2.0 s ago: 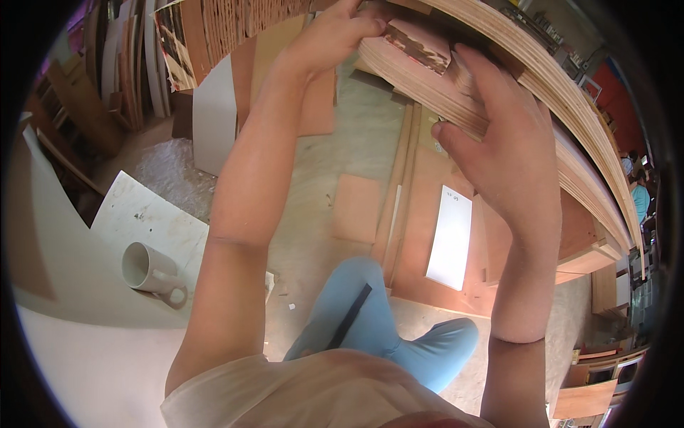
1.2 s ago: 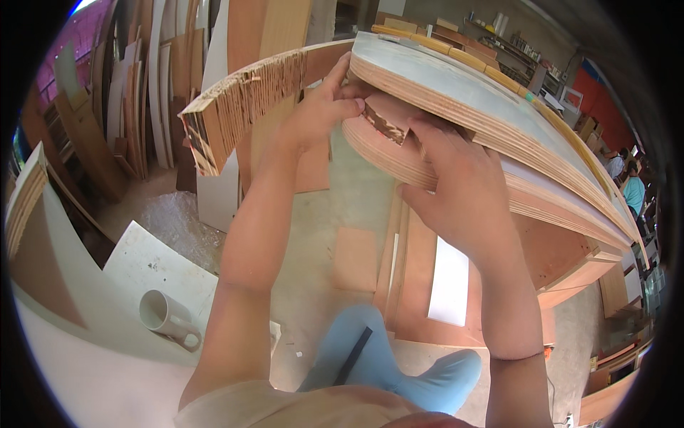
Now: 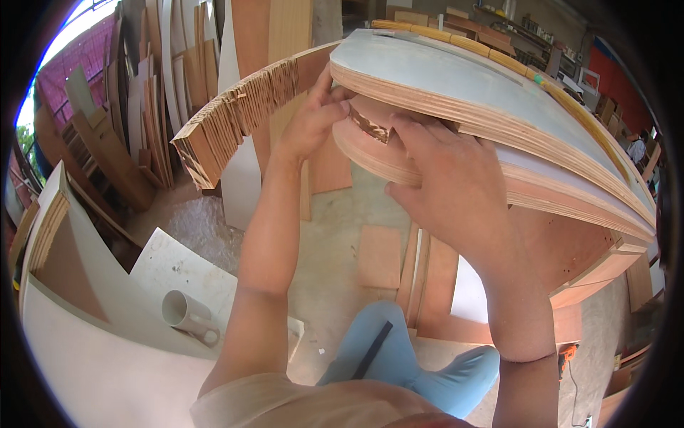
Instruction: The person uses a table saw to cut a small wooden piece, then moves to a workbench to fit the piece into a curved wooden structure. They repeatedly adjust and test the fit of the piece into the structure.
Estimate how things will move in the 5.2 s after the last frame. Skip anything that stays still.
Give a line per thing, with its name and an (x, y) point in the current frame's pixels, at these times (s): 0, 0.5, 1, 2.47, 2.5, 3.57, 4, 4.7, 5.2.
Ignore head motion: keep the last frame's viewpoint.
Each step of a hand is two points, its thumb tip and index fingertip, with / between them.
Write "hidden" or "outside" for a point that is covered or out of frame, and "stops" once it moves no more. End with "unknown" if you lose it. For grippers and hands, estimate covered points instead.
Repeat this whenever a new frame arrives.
small plywood block: (371, 120) (373, 119) (376, 118) hidden hidden (353, 110) (367, 122) (379, 118) (381, 114)
left hand: (349, 108)/(344, 55) (351, 107)/(346, 56) (351, 108)/(347, 55) (377, 116)/(371, 87) (380, 117)/(373, 88) (363, 127)/(341, 95) (374, 134)/(358, 102) (379, 128)/(366, 104) (384, 130)/(368, 102)
right hand: (406, 184)/(401, 125) (413, 180)/(405, 126) (420, 173)/(404, 122) (435, 276)/(428, 254) (432, 287)/(424, 269) (428, 323)/(429, 315) (436, 324)/(439, 314) stops

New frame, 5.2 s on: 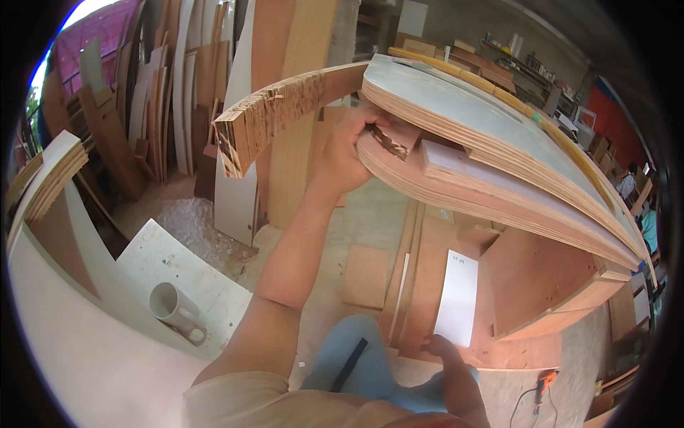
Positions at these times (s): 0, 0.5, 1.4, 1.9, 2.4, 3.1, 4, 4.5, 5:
small plywood block: (394, 137) (393, 138) (391, 138) (391, 139) (391, 138) (391, 139) (376, 140) (380, 140) (388, 140)
left hand: (395, 152)/(384, 124) (393, 152)/(383, 123) (392, 151)/(382, 124) (391, 151)/(381, 123) (392, 149)/(381, 123) (392, 153)/(382, 123) (374, 157)/(366, 118) (377, 162)/(371, 121) (379, 161)/(376, 121)
right hand: (418, 349)/(425, 338) (418, 350)/(425, 339) (416, 348)/(424, 338) (417, 348)/(424, 337) (416, 349)/(423, 338) (415, 347)/(422, 337) (413, 337)/(417, 330) (423, 282)/(432, 264) (428, 211)/(448, 164)

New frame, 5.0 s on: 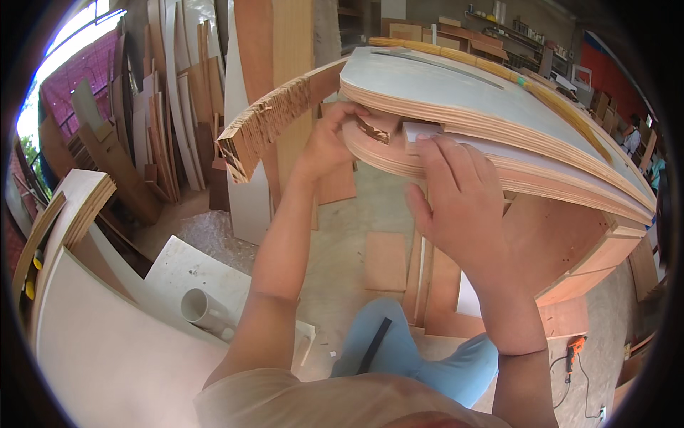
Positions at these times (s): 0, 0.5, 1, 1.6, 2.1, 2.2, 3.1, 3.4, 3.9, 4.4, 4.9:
long kerf-cut plywood strip with white face: (274, 113) (274, 113) (274, 113) (274, 113) (274, 113) (274, 113) (284, 114) (338, 118) (346, 121) (374, 133) (370, 129)
left hand: (372, 148)/(363, 111) (375, 151)/(363, 111) (373, 145)/(353, 105) (372, 147)/(358, 113) (376, 143)/(361, 107) (376, 141)/(361, 108) (245, 136)/(261, 115) (311, 143)/(334, 125) (291, 127)/(295, 89) (327, 134)/(323, 90) (292, 130)/(320, 86)
right hand: (418, 186)/(426, 140) (394, 174)/(396, 125) (391, 176)/(390, 125) (392, 175)/(394, 125) (393, 177)/(393, 126) (394, 177)/(393, 127) (406, 170)/(394, 127) (409, 165)/(391, 125) (399, 151)/(393, 141) (401, 154)/(388, 129) (398, 153)/(398, 150)

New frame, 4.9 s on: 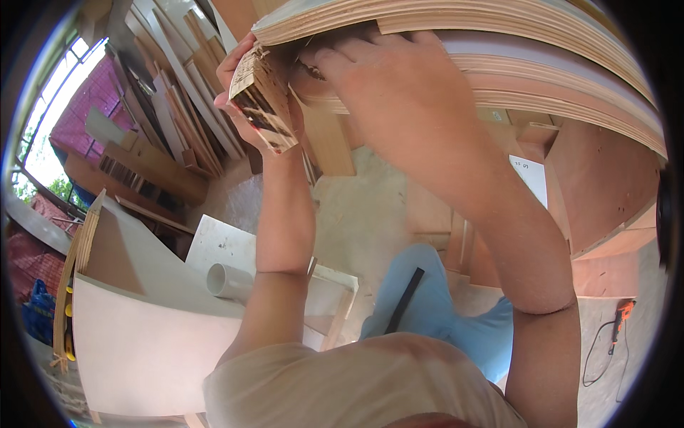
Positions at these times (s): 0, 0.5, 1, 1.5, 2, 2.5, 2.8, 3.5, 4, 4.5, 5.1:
long kerf-cut plywood strip with white face: (256, 77) (258, 72) (253, 72) (255, 71) (271, 63) (264, 70) (257, 76) (279, 73) (274, 68) (276, 71) (278, 66)
left hand: (213, 107)/(248, 44) (205, 115)/(244, 41) (211, 121)/(252, 45) (222, 111)/(254, 40) (221, 119)/(261, 33) (239, 25)/(291, 9) (231, 35)/(285, 11) (230, 19)/outside (260, 81)/(302, 46) (294, 108)/(303, 54) (310, 99)/(301, 59)
right hand: (350, 84)/(351, 80) (346, 84)/(352, 79) (352, 83)/(352, 76) (368, 86)/(334, 63) (352, 82)/(353, 77) (351, 90)/(343, 78) (354, 90)/(342, 76) (357, 84)/(351, 74) (357, 91)/(345, 79) (365, 93)/(348, 81) (377, 104)/(351, 87)

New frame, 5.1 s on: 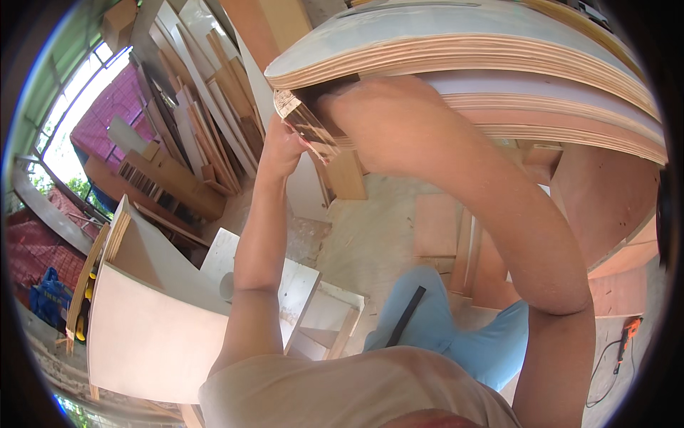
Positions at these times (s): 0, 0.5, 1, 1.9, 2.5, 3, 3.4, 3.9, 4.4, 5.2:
long kerf-cut plywood strip with white face: (289, 107) (326, 100) (297, 105) (326, 109) (335, 99) (324, 106) (294, 109) (319, 109) (330, 89) (289, 112)
left hand: (316, 133)/(312, 94) (317, 141)/(313, 79) (330, 136)/(302, 107) (344, 124)/(306, 100) (354, 117)/(315, 99) (347, 122)/(313, 100) (327, 134)/(317, 127) (324, 135)/(311, 104) (353, 126)/(324, 100) (321, 134)/(312, 122)
right hand: (372, 137)/(351, 122) (393, 131)/(359, 105) (358, 140)/(351, 113) (356, 153)/(357, 100) (374, 138)/(374, 111) (369, 139)/(367, 110) (352, 140)/(352, 103) (359, 136)/(356, 106) (358, 138)/(368, 113) (356, 139)/(342, 98)

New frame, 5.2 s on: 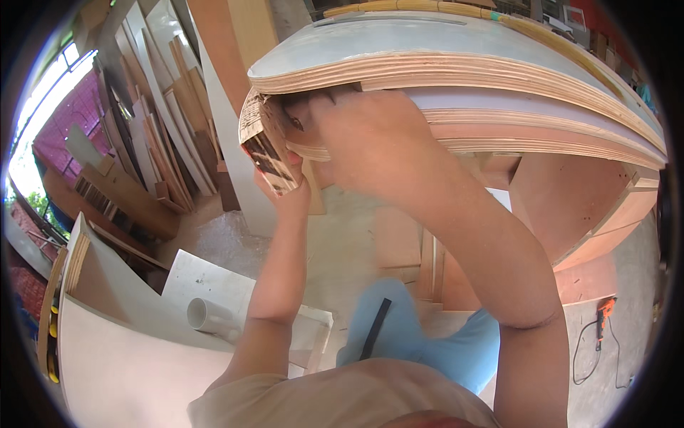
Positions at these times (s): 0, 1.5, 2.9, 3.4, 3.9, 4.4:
long kerf-cut plywood strip with white face: (256, 124) (279, 124) (284, 122) (280, 119) (298, 113) (289, 117)
left hand: (290, 148)/(280, 135) (239, 117)/(246, 73) (254, 132)/(243, 74) (249, 121)/(261, 89) (271, 122)/(304, 109) (267, 126)/(302, 110)
right hand: (334, 153)/(321, 109) (348, 151)/(335, 121) (344, 153)/(336, 138) (337, 162)/(334, 129) (345, 160)/(347, 135) (341, 155)/(338, 130)

